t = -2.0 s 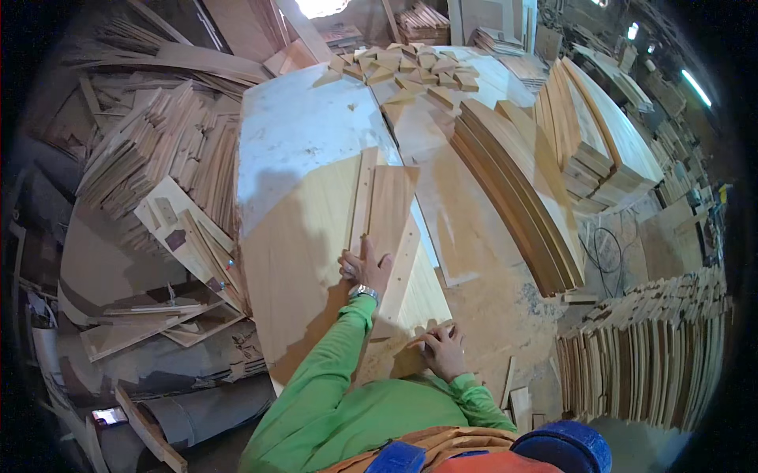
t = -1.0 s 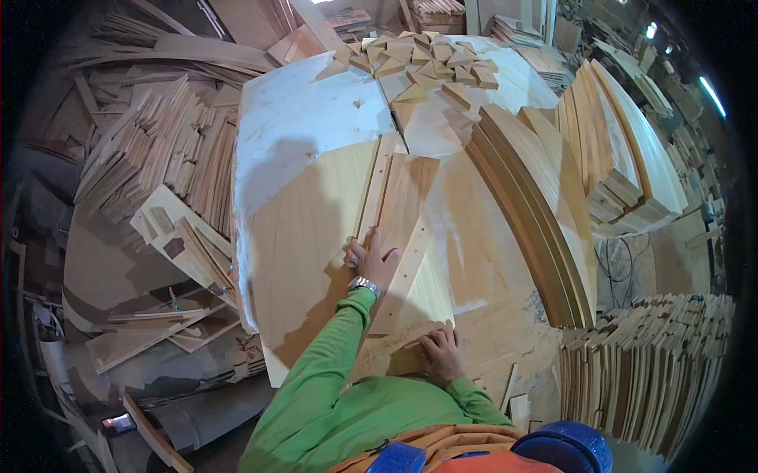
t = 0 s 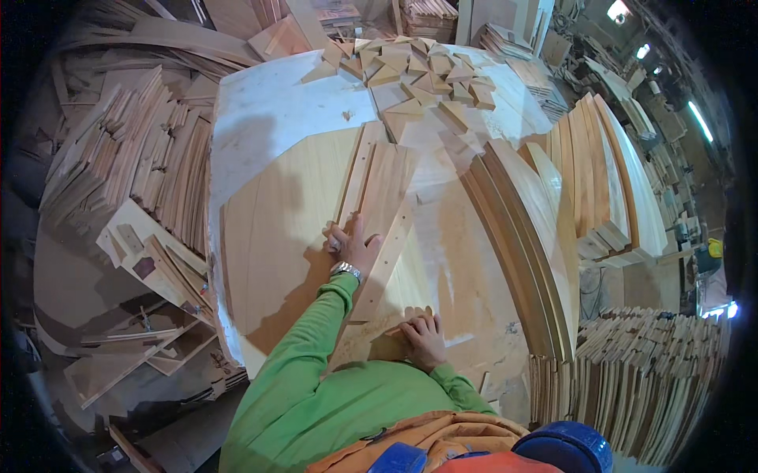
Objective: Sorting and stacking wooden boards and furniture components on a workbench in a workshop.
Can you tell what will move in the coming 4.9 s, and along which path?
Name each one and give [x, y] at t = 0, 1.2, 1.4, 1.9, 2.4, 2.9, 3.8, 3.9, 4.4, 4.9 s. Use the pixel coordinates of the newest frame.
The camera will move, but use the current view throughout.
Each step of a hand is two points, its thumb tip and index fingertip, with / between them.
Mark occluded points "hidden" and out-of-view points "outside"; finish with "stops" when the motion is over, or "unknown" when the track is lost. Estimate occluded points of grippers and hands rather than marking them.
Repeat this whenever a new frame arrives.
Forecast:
plywood cutting jig with guide rails: [317, 234] [315, 200] [313, 184] [279, 231] [285, 235] [285, 238] stops
tapered knotty wooden board: [379, 210] [373, 176] [371, 166] [339, 213] [332, 226] [331, 225] [322, 237] [333, 250] [399, 243] [568, 231]
left hand: [378, 241]/[356, 215] [375, 204]/[350, 172] [373, 198]/[346, 163] [336, 262]/[313, 228] [317, 322]/[307, 305] [308, 314]/[301, 303] [286, 303]/[289, 297] [288, 308]/[292, 291] [411, 340]/[413, 303] [559, 316]/[551, 268]
right hand: [406, 341]/[402, 326] [395, 292]/[393, 278] [393, 281]/[391, 267] [368, 320]/[370, 306] [364, 322]/[368, 305] [342, 321]/[347, 309] [283, 338]/[291, 349] [300, 356]/[303, 368] [395, 404]/[404, 396] [559, 360]/[565, 366]

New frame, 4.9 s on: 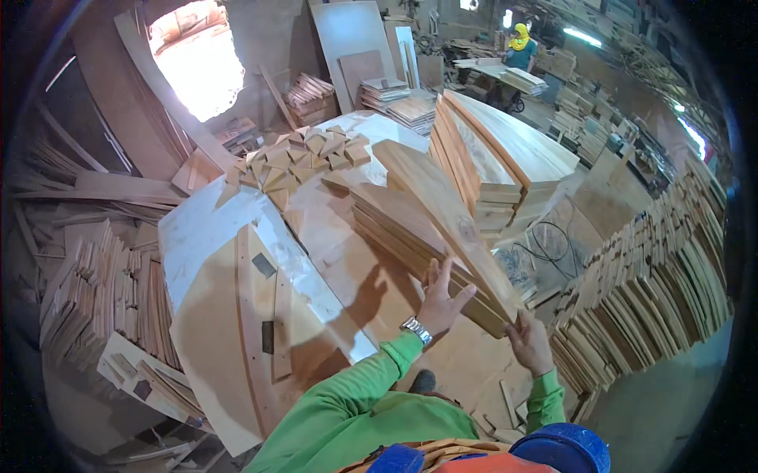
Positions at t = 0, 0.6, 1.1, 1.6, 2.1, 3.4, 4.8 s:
tapered pinkish wooden board: hidden hidden hidden hidden hidden [521, 140] [264, 313]
left hand: [474, 291]/[448, 257] [489, 265]/[464, 236] [482, 263]/[455, 235] [481, 267]/[456, 236] [476, 265]/[450, 234] [544, 188]/[516, 158] [286, 387]/[263, 362]
right hand: [506, 327]/[518, 328] [513, 296]/[515, 281] [505, 303]/[506, 282] [508, 300]/[511, 286] [531, 212]/[552, 189] [547, 227]/[583, 184] [274, 355]/[285, 347]

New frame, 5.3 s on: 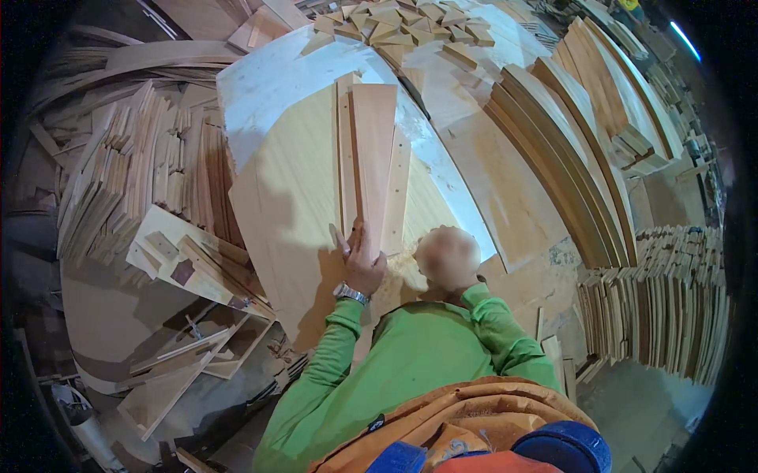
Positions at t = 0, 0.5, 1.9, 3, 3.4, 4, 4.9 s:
plywood cutting jig with guide rails: [322, 201] [322, 201] [342, 249] [393, 234] [386, 216] [377, 182] [362, 163]
tapered pinkish wooden board: [373, 177] [374, 196] [397, 210] [437, 203] [430, 188] [420, 172] [414, 156]
left hand: [378, 253]/[362, 221] [378, 284]/[365, 254] [390, 213]/[368, 201] [431, 203]/[407, 192] [424, 192]/[403, 175] [414, 176]/[396, 156] [406, 162]/[388, 138]
right hand: [427, 268]/[430, 248] [436, 287]/[425, 281] [457, 311]/[456, 302] [483, 320]/[481, 311] [468, 311]/[476, 296] [472, 287]/[470, 276] [454, 267]/[464, 252]

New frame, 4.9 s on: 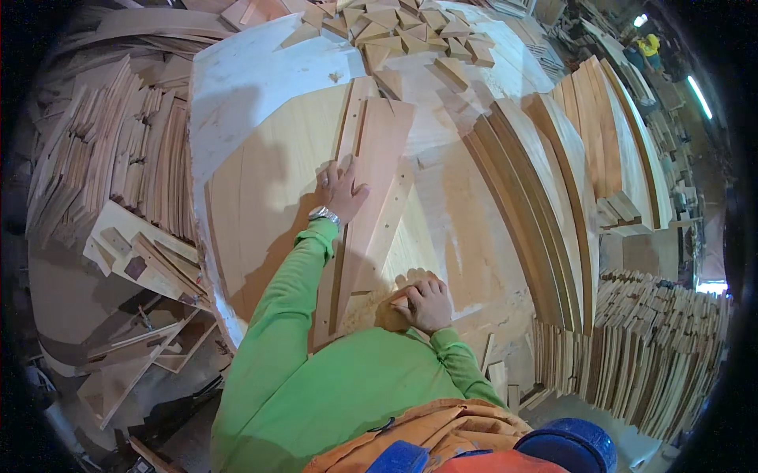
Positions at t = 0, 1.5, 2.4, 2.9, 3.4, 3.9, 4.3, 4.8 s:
plywood cutting jig with guide rails: [306, 201] [302, 178] [298, 170] [273, 215] [264, 216] stops
tapered pinkish wooden board: [374, 183] [362, 146] [358, 139] [325, 197] [319, 210] [280, 229] [345, 278] [529, 224]
left hand: [365, 189]/[351, 159] [362, 165]/[340, 128] [351, 202]/[335, 165] [324, 263]/[301, 234] [294, 307]/[293, 289] [274, 296]/[281, 281] [351, 272]/[355, 246] [491, 341]/[487, 263]
right hand: [396, 307]/[409, 294] [389, 276]/[403, 264] [376, 245]/[380, 237] [352, 295]/[361, 285] [297, 309]/[318, 309] [280, 303]/[293, 309] [368, 356]/[354, 354] [453, 378]/[459, 346]

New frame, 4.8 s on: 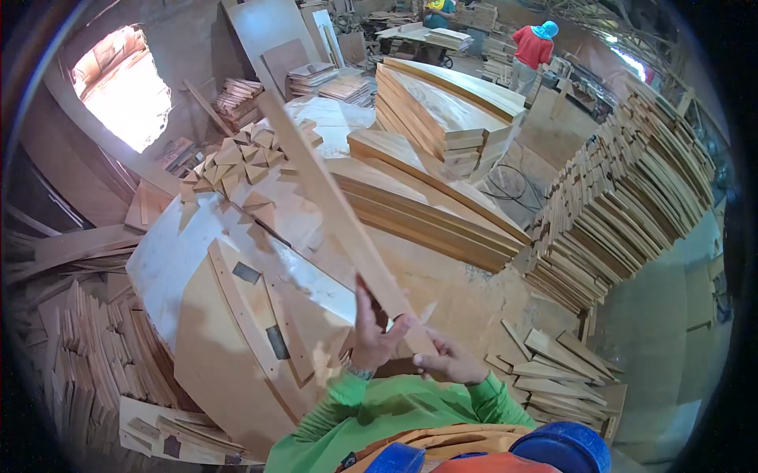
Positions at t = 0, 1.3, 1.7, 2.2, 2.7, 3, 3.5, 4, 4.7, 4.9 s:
tapered pinkish wooden board: [343, 225] [409, 195] [409, 191] [406, 204] [416, 178] stops
tapered yellowish wooden board: hidden [473, 88] [473, 88] [473, 88] [480, 88] [502, 81] [465, 121] [296, 260] [257, 302] [251, 299]
left hand: [405, 312]/[358, 269] [454, 206]/[420, 221] [455, 208]/[421, 216] [452, 215]/[422, 217] [438, 234]/[400, 237] [461, 215]/[419, 199] [495, 146]/[467, 128] [267, 284]/[256, 262] [282, 354]/[252, 342] [285, 359]/[261, 349]
right hand: [414, 361]/[404, 338] [500, 241]/[503, 227] [501, 236]/[500, 220] [513, 169]/[513, 149] [500, 125]/[520, 103] [520, 122]/[538, 89] [530, 194]/[552, 152] [462, 253]/[439, 232] [309, 356]/[316, 356] [301, 354]/[307, 353]

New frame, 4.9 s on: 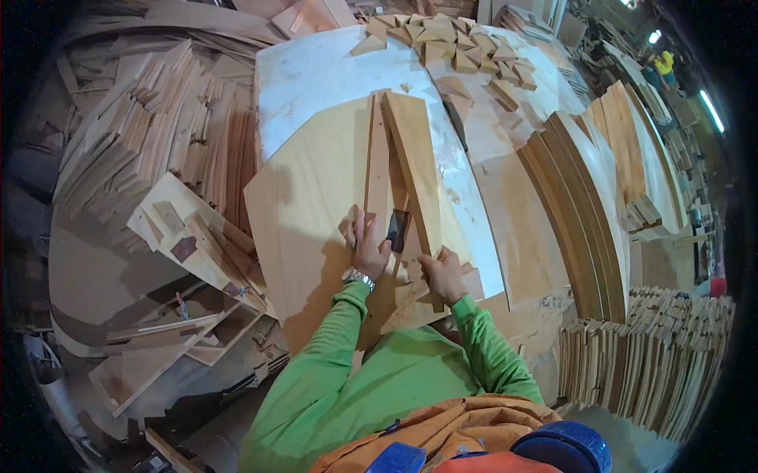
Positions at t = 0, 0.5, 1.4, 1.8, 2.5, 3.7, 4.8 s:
plywood cutting jig with guide rails: [343, 215] [343, 215] [343, 215] [343, 215] [349, 246] [409, 254] [397, 216]
tapered yellowish wooden board: [417, 171] [398, 185] [387, 178] [387, 193] [403, 212] [465, 222] [455, 186]
left hand: [387, 244]/[372, 219] [373, 236]/[361, 221] [395, 210]/[393, 189] [396, 242]/[397, 221] [415, 242]/[388, 214] [465, 270]/[446, 236] [456, 231]/[436, 198]
right hand: [418, 255]/[423, 258] [378, 270]/[398, 256] [429, 304]/[442, 277] [435, 302]/[440, 274] [445, 324]/[453, 310] [477, 356]/[483, 342] [474, 318]/[478, 303]

